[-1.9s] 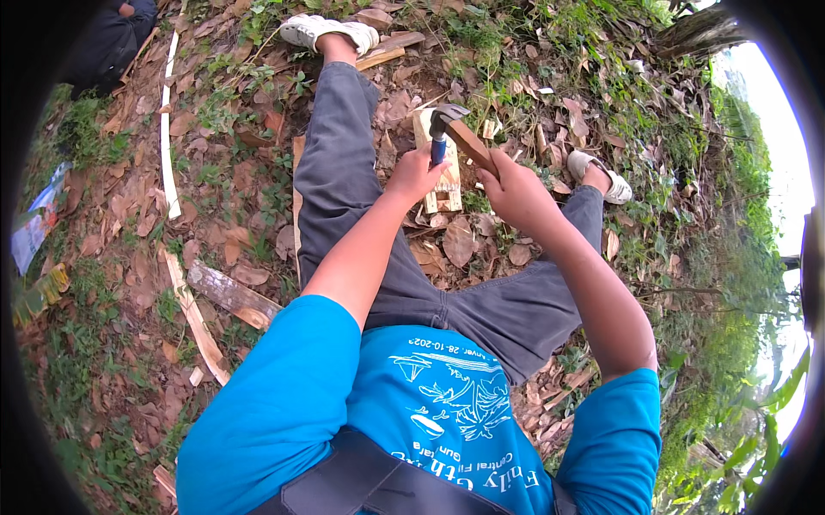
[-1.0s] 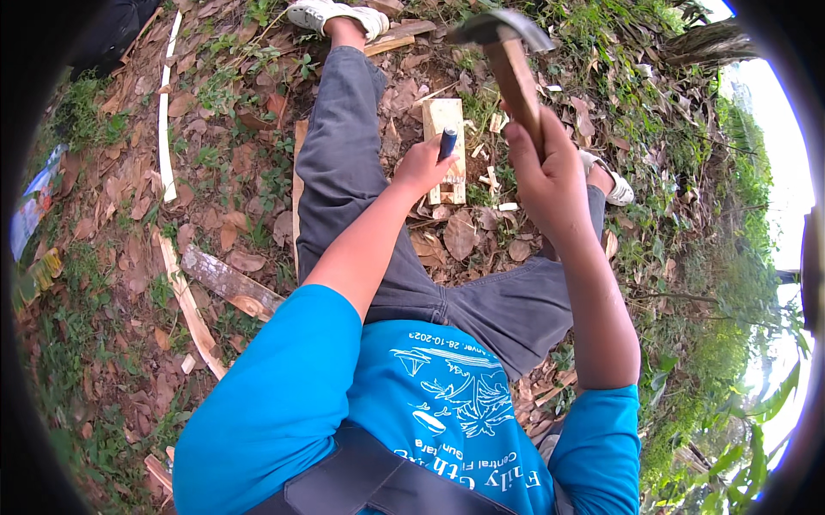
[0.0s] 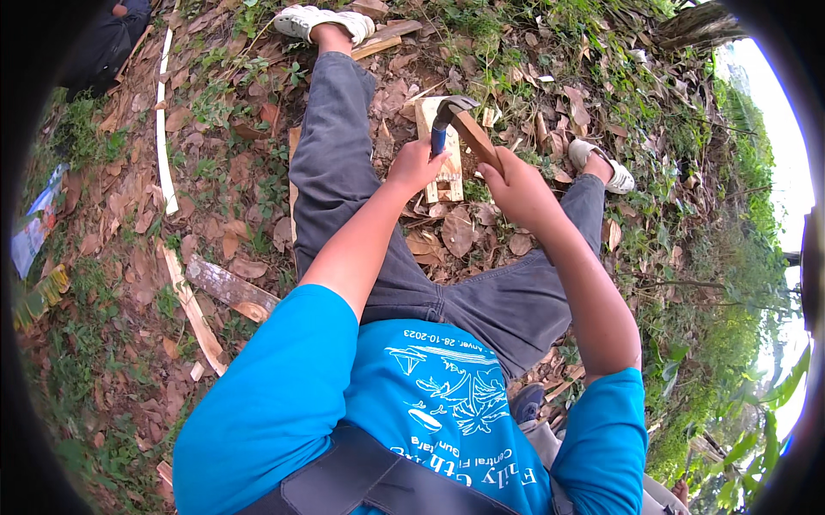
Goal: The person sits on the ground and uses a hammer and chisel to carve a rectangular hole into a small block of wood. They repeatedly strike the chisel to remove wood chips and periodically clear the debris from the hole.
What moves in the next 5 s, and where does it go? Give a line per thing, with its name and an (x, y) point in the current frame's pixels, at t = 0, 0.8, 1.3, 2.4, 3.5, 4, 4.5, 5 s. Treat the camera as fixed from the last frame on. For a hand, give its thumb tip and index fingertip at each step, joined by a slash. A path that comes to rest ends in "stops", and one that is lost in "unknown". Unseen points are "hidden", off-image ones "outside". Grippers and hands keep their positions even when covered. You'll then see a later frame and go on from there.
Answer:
claw hammer with wooden handle: (478, 142) (478, 217) (465, 222) (543, 152) (503, 115) (513, 116) (479, 222) (483, 226)
blue-handled chisel: (437, 145) (418, 127) (416, 145) (432, 151) (442, 149) (446, 148) (418, 145) (444, 146)
left hand: (449, 155)/(438, 148) (428, 131)/(418, 130) (427, 145)/(424, 144) (447, 157)/(435, 152) (456, 154)/(443, 144) (460, 154)/(447, 146) (431, 144)/(424, 141) (459, 150)/(449, 144)
right hand: (485, 168)/(490, 162) (470, 215)/(469, 218) (458, 215)/(457, 219) (538, 156)/(527, 151) (506, 140)/(507, 137) (503, 142)/(507, 136) (471, 216)/(469, 222) (479, 216)/(476, 223)

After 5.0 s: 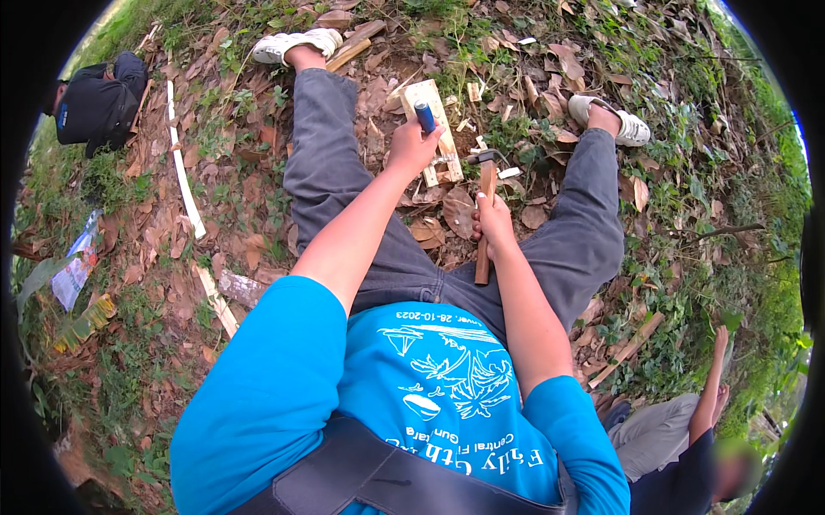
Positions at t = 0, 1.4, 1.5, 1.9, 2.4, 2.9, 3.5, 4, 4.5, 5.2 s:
claw hammer with wooden handle: (486, 202) (477, 113) (497, 82) (512, 90) (501, 181) (459, 221) (501, 181) (514, 193) (513, 191) (524, 191)
blue-handled chisel: (428, 129) (443, 128) (440, 127) (438, 123) (421, 136) (406, 142) (459, 172) (491, 190) (487, 186) (499, 181)
pale wood block with rectangular hole: (432, 133) (432, 133) (432, 133) (432, 133) (432, 133) (433, 128) (457, 121) (444, 136) (446, 145) (428, 161)
left hand: (443, 129)/(433, 125) (456, 132)/(443, 128) (452, 130)/(439, 125) (451, 129)/(438, 124) (434, 137)/(424, 136) (419, 137)/(414, 137) (452, 186)/(460, 172) (413, 149)/(444, 121) (413, 156)/(434, 126) (426, 167)/(414, 160)
right hand: (479, 193)/(479, 200) (484, 132)/(494, 121) (487, 106)/(496, 102) (498, 109)/(498, 101) (489, 183)/(488, 182) (448, 216)/(449, 227) (469, 174)/(502, 165) (496, 178)/(519, 180) (493, 181)/(518, 178) (503, 178)/(522, 178)

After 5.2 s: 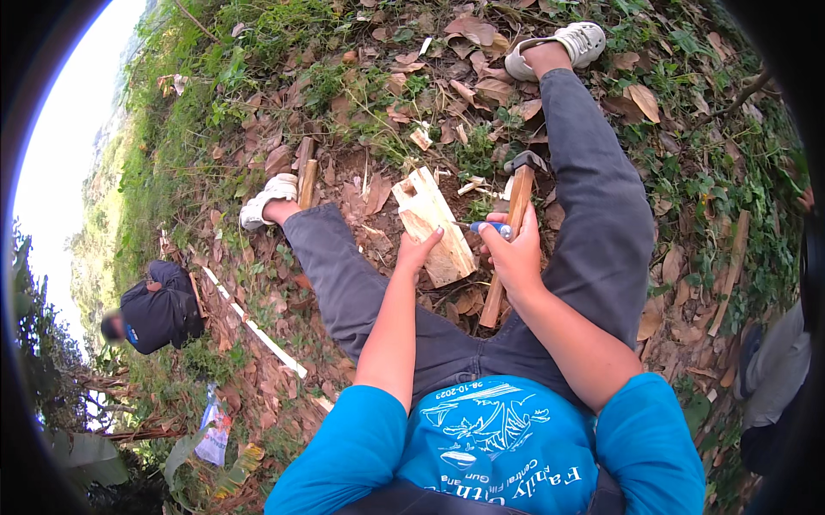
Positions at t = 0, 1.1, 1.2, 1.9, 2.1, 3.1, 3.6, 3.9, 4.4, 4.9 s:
claw hammer with wooden handle: (514, 219) (516, 208) (510, 208) (492, 213) (487, 202) (445, 180) (449, 178) (523, 191) (475, 209) (502, 201)
blue-handled chisel: (483, 228) (483, 225) (478, 228) (469, 237) (466, 224) (442, 208) (444, 207) (451, 204) (436, 206) (438, 209)
left hand: (437, 231)/(427, 228) (481, 249)/(482, 254) (473, 256)/(460, 248) (475, 236)/(468, 228) (483, 224)/(470, 219) (461, 200)/(452, 199) (460, 197)/(452, 200) (458, 196)/(453, 202) (441, 192)/(439, 203) (441, 194)/(439, 206)
right hand: (482, 227)/(507, 203) (485, 229)/(507, 184) (481, 231)/(499, 187) (469, 235)/(485, 193) (468, 227)/(481, 179) (432, 202)/(433, 162) (436, 198)/(441, 157) (505, 198)/(520, 148) (467, 225)/(471, 186) (479, 202)/(488, 145)

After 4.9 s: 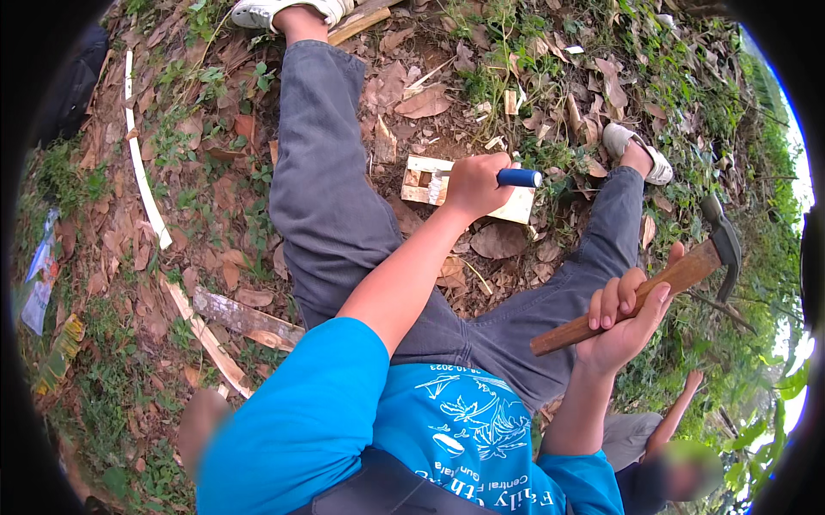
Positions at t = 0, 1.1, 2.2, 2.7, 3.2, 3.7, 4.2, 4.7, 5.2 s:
claw hammer with wooden handle: (664, 286) (621, 269) (558, 249) (619, 248) (644, 261) (562, 243) (630, 260) (614, 260) (576, 239)
right hand: (665, 281)/(670, 242) (621, 271)/(625, 239) (567, 263)/(570, 235) (614, 251)/(618, 224) (634, 265)/(640, 232) (545, 250)/(543, 230) (616, 254)/(615, 229) (612, 255)/(607, 232) (564, 245)/(560, 228)

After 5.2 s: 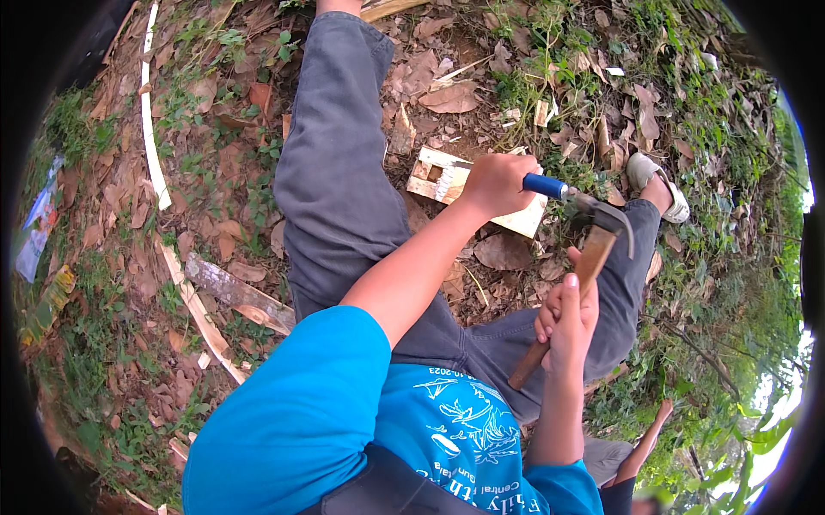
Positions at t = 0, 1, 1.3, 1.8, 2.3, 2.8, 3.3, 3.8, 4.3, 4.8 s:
claw hammer with wooden handle: (584, 270) (612, 281) (669, 305) (636, 299) (580, 266) (609, 286) (657, 317) (668, 327) (668, 320) (668, 331)
right hand: (572, 275)/(570, 255) (606, 284)/(603, 259) (670, 304)/(670, 266) (627, 297)/(633, 262) (568, 268)/(568, 247) (601, 288)/(600, 262) (652, 318)/(654, 281) (668, 327)/(670, 288) (665, 324)/(668, 283) (656, 327)/(665, 283)

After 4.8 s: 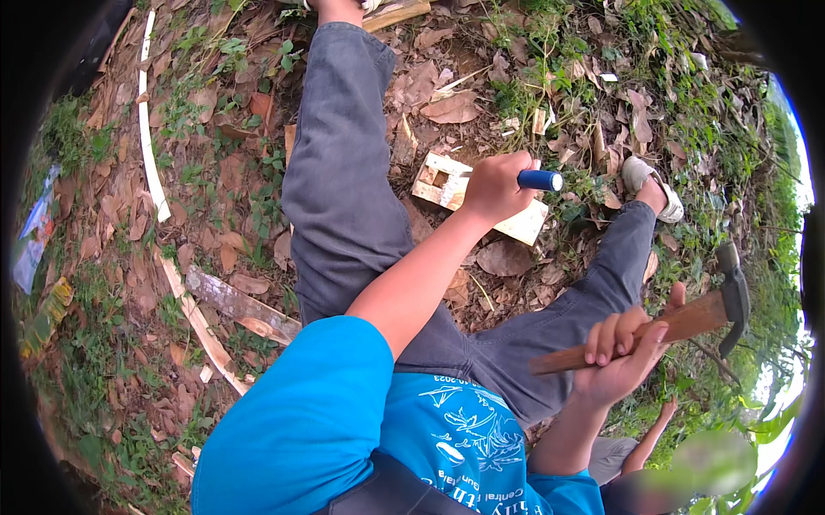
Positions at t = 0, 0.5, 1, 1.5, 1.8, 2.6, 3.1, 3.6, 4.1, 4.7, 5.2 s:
claw hammer with wooden handle: (670, 324) (591, 270) (611, 299) (582, 299) (579, 295) (556, 274) (588, 290) (608, 297) (584, 296) (656, 342) (559, 278)
blue-handled chisel: (518, 179) (510, 178) (524, 226) (514, 201) (510, 198) (508, 186) (522, 204) (519, 204) (519, 197) (517, 197) (511, 199)
left hand: (538, 169)/(525, 178) (525, 172)/(518, 175) (539, 220)/(530, 221) (541, 199)/(520, 201) (537, 193)/(517, 197) (536, 177)/(514, 185) (547, 195)/(528, 202) (541, 195)/(522, 202) (540, 187)/(524, 195) (535, 190)/(521, 196) (533, 193)/(516, 199)
right hand: (659, 321)/(665, 279) (571, 267)/(580, 239) (601, 299)/(600, 272) (573, 301)/(572, 271) (568, 299)/(567, 272) (540, 279)/(549, 250) (574, 293)/(578, 264) (591, 304)/(597, 273) (562, 298)/(575, 269) (650, 335)/(664, 299) (542, 284)/(547, 259)

